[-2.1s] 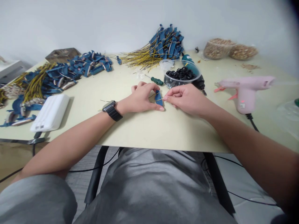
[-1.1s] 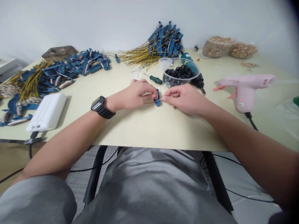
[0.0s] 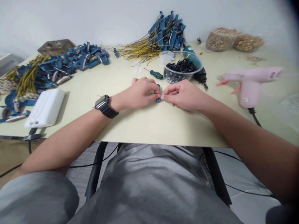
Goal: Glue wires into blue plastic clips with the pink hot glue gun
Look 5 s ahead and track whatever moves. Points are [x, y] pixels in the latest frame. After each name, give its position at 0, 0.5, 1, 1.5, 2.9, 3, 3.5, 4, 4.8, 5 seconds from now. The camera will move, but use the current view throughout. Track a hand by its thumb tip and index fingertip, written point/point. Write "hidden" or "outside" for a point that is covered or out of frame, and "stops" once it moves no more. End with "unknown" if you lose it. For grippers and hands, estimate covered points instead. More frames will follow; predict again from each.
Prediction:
left hand: [158, 96]/[157, 100] [157, 97]/[157, 100] [158, 97]/[156, 100] [158, 97]/[156, 99] [158, 98]/[156, 99] [158, 97]/[156, 99] [158, 97]/[156, 99] [161, 100]/[155, 100] [163, 101]/[155, 96] [165, 103]/[157, 87]

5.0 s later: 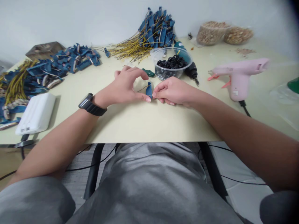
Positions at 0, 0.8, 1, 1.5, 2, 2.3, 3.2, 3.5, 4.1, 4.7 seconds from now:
blue plastic clip with yellow and black wires: [149, 91] [149, 91] [148, 88] [148, 88] [148, 87] [147, 86] [146, 82] [145, 81] [145, 81] [147, 84]
left hand: [156, 101]/[149, 85] [156, 105]/[150, 87] [154, 103]/[150, 85] [152, 101]/[150, 84] [153, 100]/[149, 85] [153, 101]/[148, 83] [157, 92]/[142, 80] [158, 90]/[141, 80] [157, 92]/[142, 82] [144, 81]/[140, 83]
right hand: [151, 99]/[154, 100] [149, 98]/[154, 100] [146, 95]/[154, 99] [142, 89]/[153, 96] [142, 89]/[155, 97] [142, 88]/[156, 96] [150, 84]/[154, 88] [145, 87]/[153, 87] [143, 87]/[154, 85] [152, 86]/[156, 85]

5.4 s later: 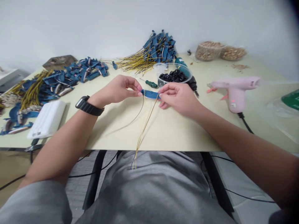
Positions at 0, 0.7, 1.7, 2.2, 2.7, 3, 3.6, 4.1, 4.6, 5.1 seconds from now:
blue plastic clip with yellow and black wires: [150, 95] [151, 94] [149, 92] [149, 90] stops
left hand: [143, 96]/[141, 92] [149, 104]/[150, 93] [157, 104]/[156, 92] [158, 103]/[155, 90] [159, 102]/[154, 91] [159, 101]/[156, 92] [158, 102]/[157, 92] [158, 101]/[155, 90] [158, 103]/[155, 91] [157, 104]/[156, 91]
right hand: [158, 97]/[159, 95] [157, 95]/[158, 94] [154, 95]/[157, 93] [154, 93]/[158, 93] [155, 92]/[158, 92] [153, 91]/[158, 92] [154, 91]/[158, 92] [154, 89]/[159, 92] [154, 95]/[157, 102] [155, 97]/[159, 104]

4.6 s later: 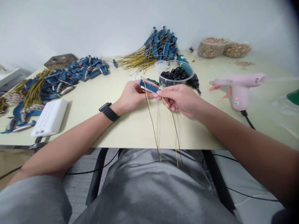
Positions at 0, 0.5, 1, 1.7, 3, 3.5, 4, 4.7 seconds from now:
right hand: [155, 93]/[159, 100] [156, 96]/[160, 102] [155, 94]/[161, 101] [155, 92]/[163, 91] [159, 91]/[160, 93] [163, 91]/[162, 93] [163, 92]/[161, 93] [163, 93]/[160, 96]

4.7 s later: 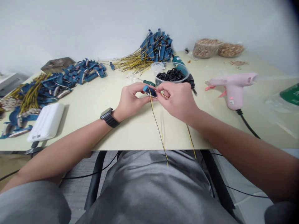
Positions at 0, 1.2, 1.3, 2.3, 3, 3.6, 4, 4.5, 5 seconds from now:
blue plastic clip with yellow and black wires: [150, 91] [149, 92] [149, 93] [148, 102] [148, 94] [148, 91] [149, 95] [150, 103] [150, 104]
left hand: [160, 102]/[156, 93] [159, 100]/[156, 88] [157, 97]/[156, 87] [149, 97]/[153, 96] [154, 95]/[158, 86] [157, 103]/[157, 85] [157, 95]/[158, 86] [154, 96]/[155, 95] [154, 96]/[159, 96]
right hand: [159, 95]/[156, 97] [161, 92]/[158, 96] [161, 91]/[158, 96] [161, 92]/[155, 98] [160, 90]/[160, 96] [160, 91]/[160, 96] [163, 90]/[159, 95] [160, 93]/[159, 100] [161, 93]/[158, 99]

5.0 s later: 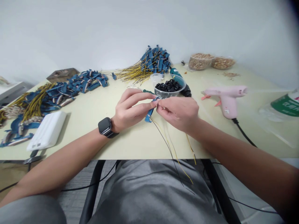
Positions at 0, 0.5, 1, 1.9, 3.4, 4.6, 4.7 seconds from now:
blue plastic clip with yellow and black wires: [149, 113] [149, 111] [150, 110] [150, 99] [147, 96] stops
left hand: [153, 107]/[158, 107] [153, 108]/[156, 103] [153, 107]/[158, 101] [155, 108]/[154, 99] [156, 109]/[153, 96] [156, 111]/[151, 94] [155, 110]/[150, 93]

